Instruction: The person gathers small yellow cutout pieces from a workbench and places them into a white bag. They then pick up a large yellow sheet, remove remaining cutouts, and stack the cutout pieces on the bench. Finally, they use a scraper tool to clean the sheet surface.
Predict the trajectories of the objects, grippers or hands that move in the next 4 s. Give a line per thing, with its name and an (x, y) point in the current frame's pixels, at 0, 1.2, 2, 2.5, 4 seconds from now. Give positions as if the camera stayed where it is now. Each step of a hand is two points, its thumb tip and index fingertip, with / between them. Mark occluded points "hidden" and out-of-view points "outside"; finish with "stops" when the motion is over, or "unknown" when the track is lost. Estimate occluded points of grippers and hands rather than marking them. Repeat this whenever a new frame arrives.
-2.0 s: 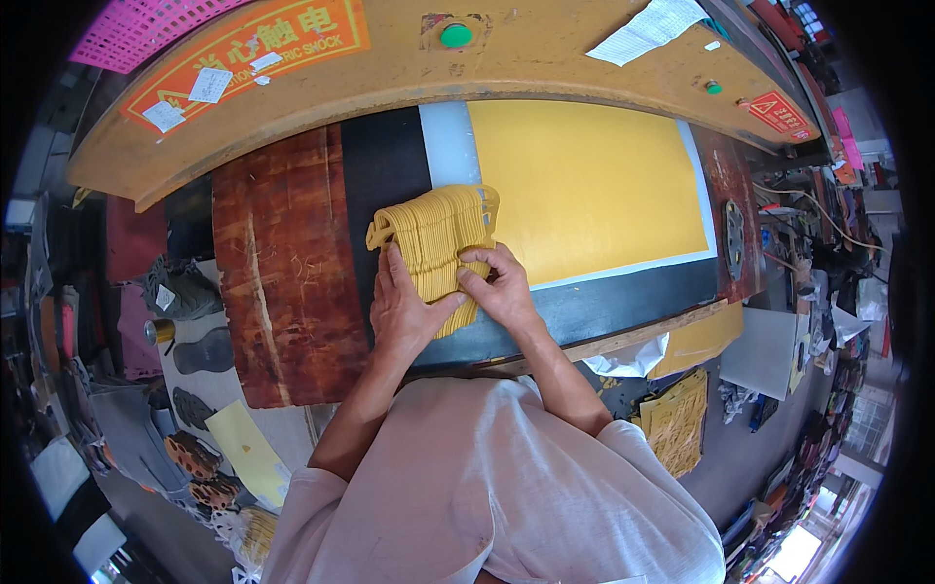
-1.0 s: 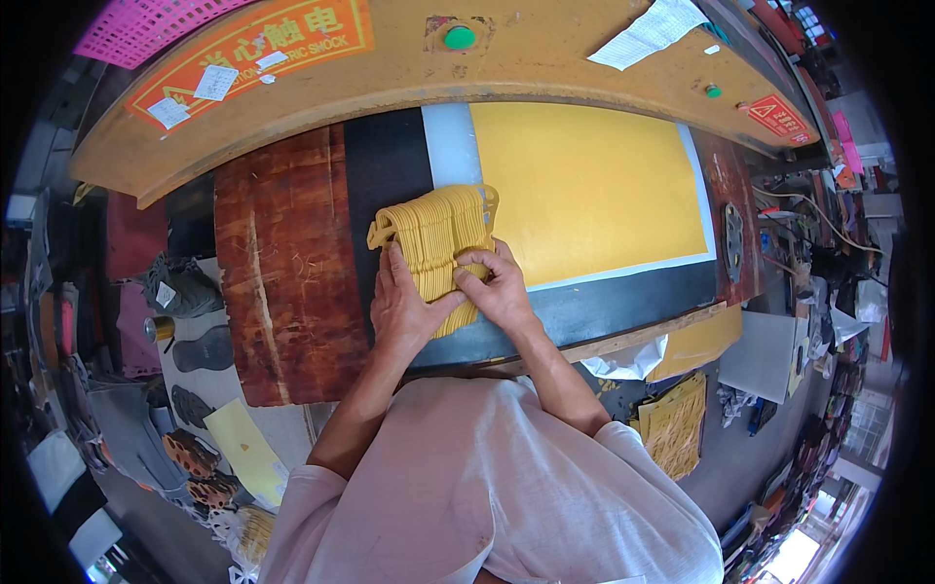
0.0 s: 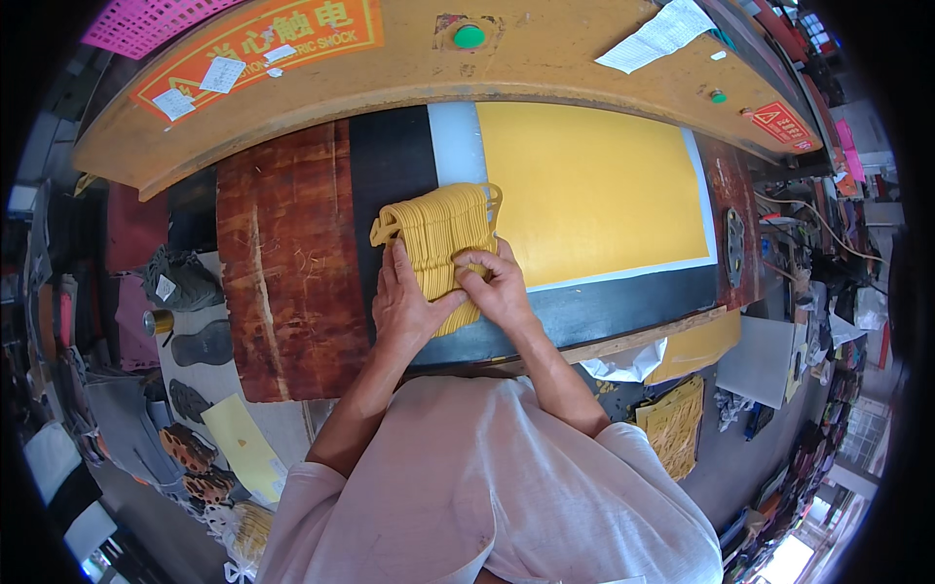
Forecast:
left hand: (461, 296)/(393, 240) (439, 291)/(392, 241) (441, 292)/(392, 241) unknown
right hand: (459, 273)/(459, 260) (453, 274)/(455, 260) (446, 276)/(457, 259) (445, 273)/(455, 259) (429, 266)/(457, 261)

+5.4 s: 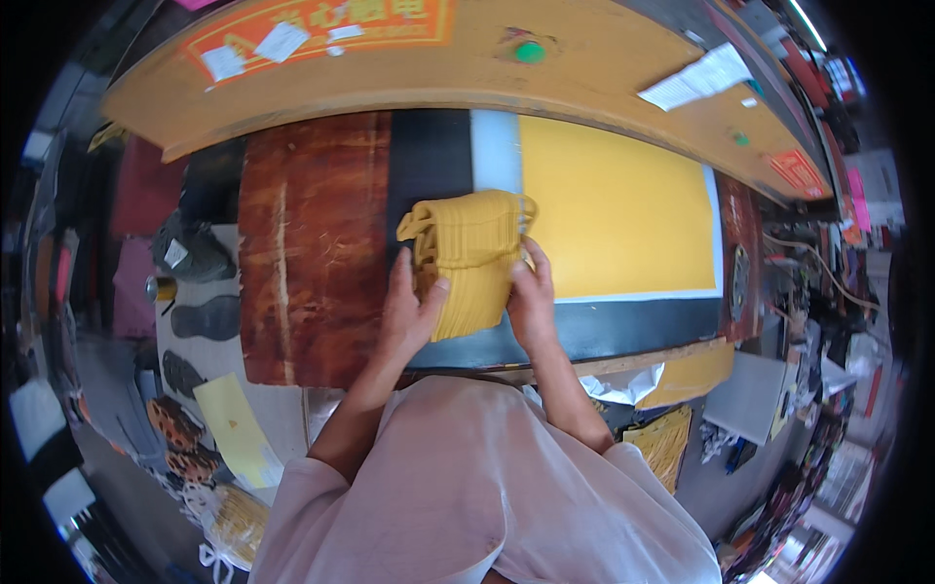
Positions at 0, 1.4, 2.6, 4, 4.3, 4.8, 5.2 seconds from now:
bundle of yellow cutout pieces: (467, 260) (330, 286) stops
dark metal cutting die: (739, 280) (739, 280) (759, 301) (561, 194) (559, 185) (545, 236) (545, 236)
sliding wooden press table with black mat: (576, 245) (576, 245) (576, 245) (576, 245) (580, 235) (576, 165) (561, 163)
left hand: (441, 279)/(408, 251) (343, 324)/(317, 304) (489, 280)/(503, 260) (520, 284)/(521, 271) (484, 315)/(486, 307) (468, 206)/(457, 214) (465, 156)/(453, 167)
right hand: (510, 260)/(519, 239) (464, 321)/(459, 308) (768, 303)/(760, 285) (528, 234)/(548, 203) (579, 211)/(592, 196) (609, 163)/(602, 161) (514, 109)/(507, 103)

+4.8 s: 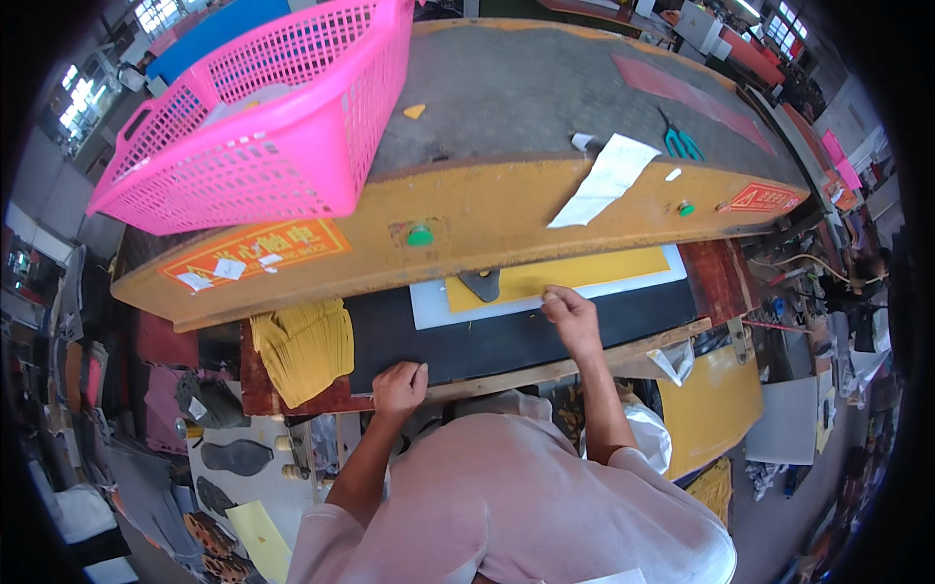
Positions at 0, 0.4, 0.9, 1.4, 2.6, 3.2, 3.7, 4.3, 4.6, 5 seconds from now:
bundle of yellow cutout pieces: (304, 345) (304, 345) (304, 345) (304, 345) (304, 473) (259, 540) (300, 576) stops
dark metal cutting die: (481, 280) (481, 280) (481, 280) (481, 280) (481, 280) (481, 280) (481, 280) (481, 280) (481, 280) (493, 358)
sliding wooden press table with black mat: (533, 288) (518, 291) (496, 298) (504, 316) (544, 380) stops
left hand: (424, 366)/(417, 374) (417, 317)/(409, 328) (424, 317)/(415, 328) (346, 415)/(335, 408) (274, 478)/(284, 471) (265, 550)/(263, 557) (308, 575)/(312, 583) (327, 550)/(320, 541) (434, 485)/(434, 475) (483, 455)/(484, 433)
right hand: (547, 294)/(544, 290) (437, 276)/(432, 270) (517, 312)/(522, 314) (468, 365)/(468, 352) (312, 484)/(317, 471) (267, 558)/(260, 542) (301, 574)/(299, 562) (368, 554)/(364, 544) (517, 430)/(520, 412) (475, 402)/(482, 363)

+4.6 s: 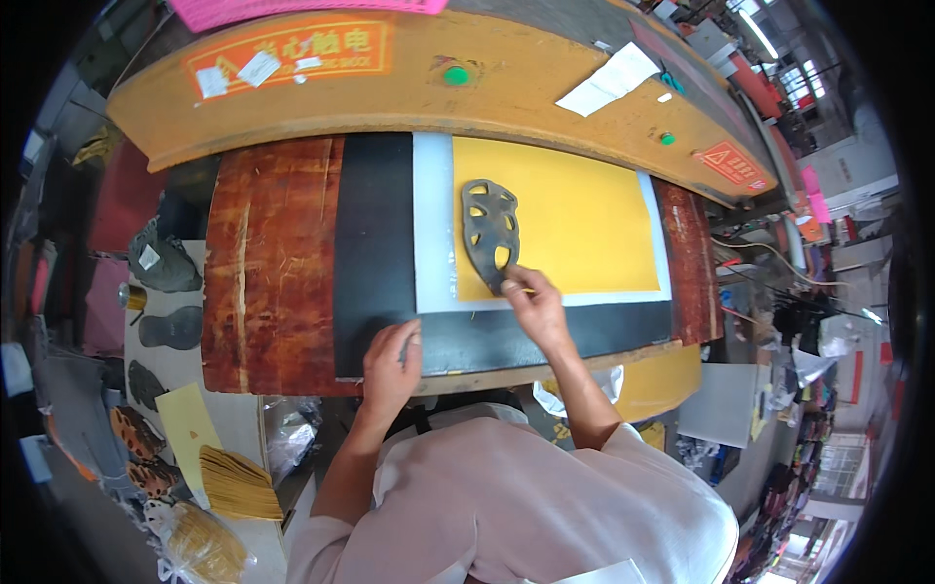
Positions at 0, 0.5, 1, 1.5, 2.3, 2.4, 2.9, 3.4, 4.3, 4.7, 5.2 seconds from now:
dark metal cutting die: (489, 232) (488, 218) (559, 229) (556, 226) (550, 231) (552, 231) (565, 241) (638, 324) (616, 309) (620, 323) (616, 357)
single yellow perforated cutout: hidden hidden hidden (339, 195) (295, 250) (307, 263) (295, 309) (286, 320) (285, 299) (280, 314) (276, 332)
left hand: (411, 337)/(411, 324) (458, 322)/(462, 297) (495, 315)/(479, 280) (327, 237)/(338, 244) (233, 297)/(254, 286) (238, 312)/(257, 299) (289, 348)/(276, 340) (335, 287)/(326, 275) (312, 308)/(318, 290) (318, 272)/(326, 258) (359, 247)/(365, 241)
right hand: (502, 286)/(504, 273) (458, 262)/(470, 223) (571, 238)/(558, 215) (578, 222)/(554, 205) (564, 225)/(542, 205) (566, 229)/(543, 207) (581, 241)/(563, 219) (651, 327)/(639, 301) (623, 322)/(610, 295) (605, 332)/(603, 303) (617, 348)/(607, 333)

